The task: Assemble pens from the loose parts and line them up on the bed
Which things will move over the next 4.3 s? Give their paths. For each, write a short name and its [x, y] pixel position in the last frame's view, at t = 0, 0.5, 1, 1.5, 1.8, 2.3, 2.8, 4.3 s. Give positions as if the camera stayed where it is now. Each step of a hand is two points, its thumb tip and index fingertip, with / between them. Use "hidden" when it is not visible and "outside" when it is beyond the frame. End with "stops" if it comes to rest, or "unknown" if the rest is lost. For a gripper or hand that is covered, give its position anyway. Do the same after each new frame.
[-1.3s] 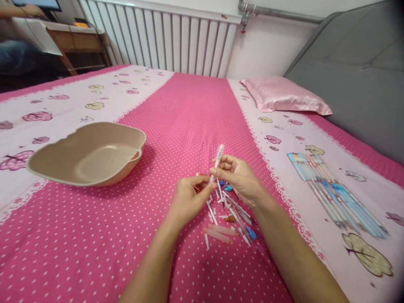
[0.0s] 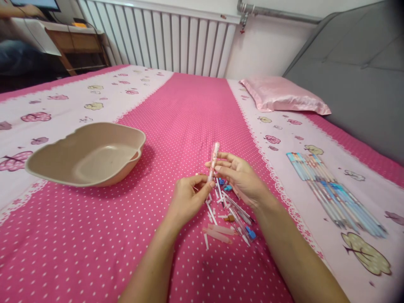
pale pink pen: [214, 162] [216, 161] [215, 160] [215, 160] [213, 160] [216, 160] [216, 158] [202, 167]
left hand: [216, 183]/[215, 189] [216, 183]/[216, 190] [215, 183]/[214, 191] [215, 182]/[214, 189] [215, 182]/[215, 187] [215, 182]/[215, 189] [214, 182]/[215, 189] [199, 164]/[196, 170]
right hand: [212, 169]/[214, 157] [209, 170]/[213, 159] [212, 167]/[214, 156] [209, 171]/[212, 159] [210, 170]/[211, 159] [209, 172]/[211, 160] [207, 175]/[210, 161] [212, 182]/[209, 173]

